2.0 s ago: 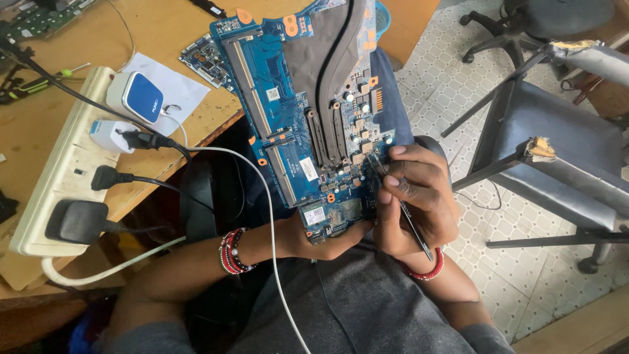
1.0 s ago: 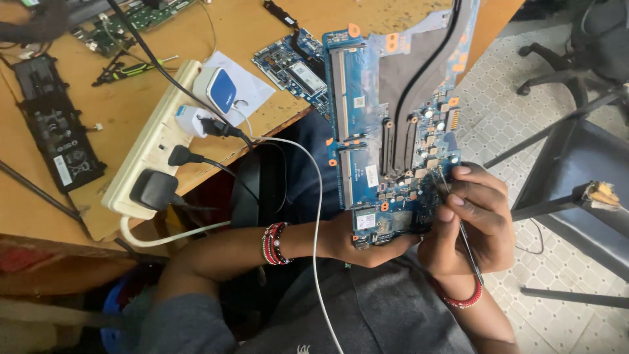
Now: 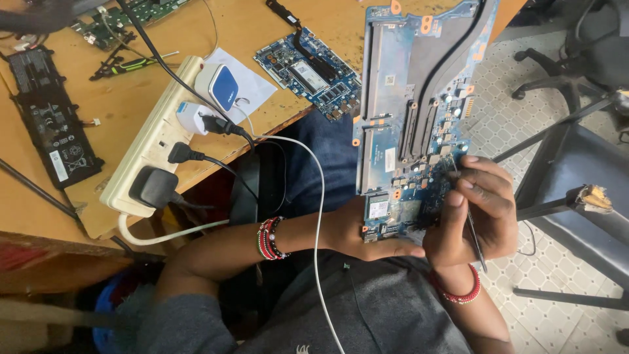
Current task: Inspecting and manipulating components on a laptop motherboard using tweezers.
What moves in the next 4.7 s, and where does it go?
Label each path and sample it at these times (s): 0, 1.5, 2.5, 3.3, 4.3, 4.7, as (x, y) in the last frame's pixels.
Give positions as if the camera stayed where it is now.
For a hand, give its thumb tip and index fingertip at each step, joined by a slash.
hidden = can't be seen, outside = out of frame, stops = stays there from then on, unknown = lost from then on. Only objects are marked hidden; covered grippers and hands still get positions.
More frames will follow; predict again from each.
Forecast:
large blue laptop motherboard with heat pipe: (417, 110) (371, 122) stops
metal tweezers: (469, 213) (450, 210) stops
left hand: (413, 256)/(428, 217) (386, 202)/(395, 181) (382, 200)/(393, 180) (384, 201)/(390, 183) stops
right hand: (459, 189)/(462, 186) (438, 188)/(446, 186) stops

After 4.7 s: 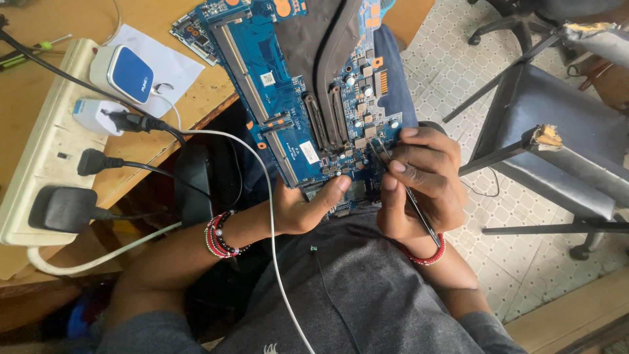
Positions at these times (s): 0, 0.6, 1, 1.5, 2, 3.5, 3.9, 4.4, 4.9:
large blue laptop motherboard with heat pipe: (313, 98) (316, 96) (332, 81) (369, 61) (369, 70) (355, 69) (352, 73) (350, 77) (350, 80)
metal tweezers: (407, 192) (407, 191) (418, 188) (451, 177) (466, 184) (429, 192) (427, 191) stops
left hand: (343, 189)/(346, 167) (343, 186)/(346, 163) (353, 173)/(361, 148) (378, 155)/(375, 140) (376, 147)/(379, 143) (358, 158)/(364, 150) (355, 160)/(360, 143) (354, 161)/(355, 139) (354, 164)/(352, 145)
right hand: (391, 170)/(399, 168) (391, 169)/(398, 167) (403, 160)/(411, 157) (446, 158)/(443, 136) (459, 154)/(451, 132) (417, 174)/(427, 163) (416, 172)/(422, 166) stops

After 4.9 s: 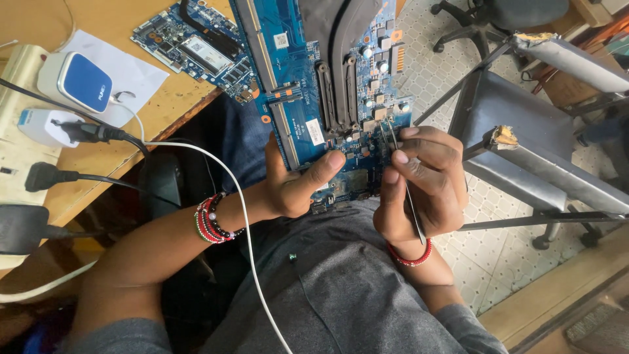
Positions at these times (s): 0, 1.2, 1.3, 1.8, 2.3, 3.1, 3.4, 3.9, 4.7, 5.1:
large blue laptop motherboard with heat pipe: (327, 74) (330, 78) (330, 79) (331, 79) (331, 78) (340, 80) (339, 80) (339, 79) (330, 78) (327, 77)
left hand: (334, 160)/(331, 140) (339, 162)/(338, 153) (340, 161)/(339, 152) (341, 167)/(343, 158) (340, 162)/(337, 154) (344, 163)/(345, 153) (343, 162)/(347, 154) (344, 164)/(349, 150) (338, 165)/(341, 150) (337, 164)/(338, 144)

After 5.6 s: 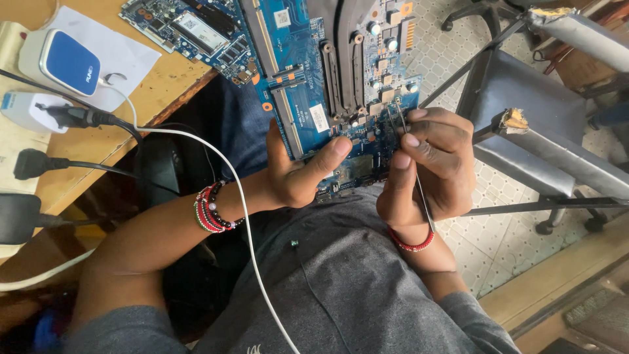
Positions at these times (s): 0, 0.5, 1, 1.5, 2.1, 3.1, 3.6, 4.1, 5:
left hand: (340, 147)/(339, 122) (341, 147)/(339, 132) (342, 148)/(341, 138) (342, 154)/(348, 145) (341, 147)/(339, 134) (341, 149)/(339, 135) (342, 145)/(338, 138) (339, 148)/(336, 135) (339, 147)/(336, 132)

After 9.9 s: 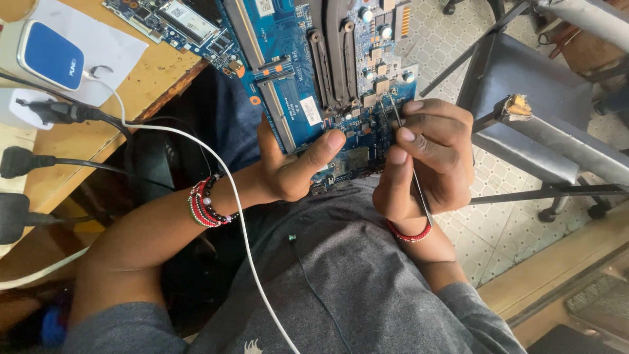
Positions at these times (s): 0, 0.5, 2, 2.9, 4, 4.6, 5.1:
left hand: (335, 141)/(334, 126) (335, 139)/(334, 115) (335, 137)/(334, 114) (335, 137)/(330, 112) (336, 136)/(334, 113) stops

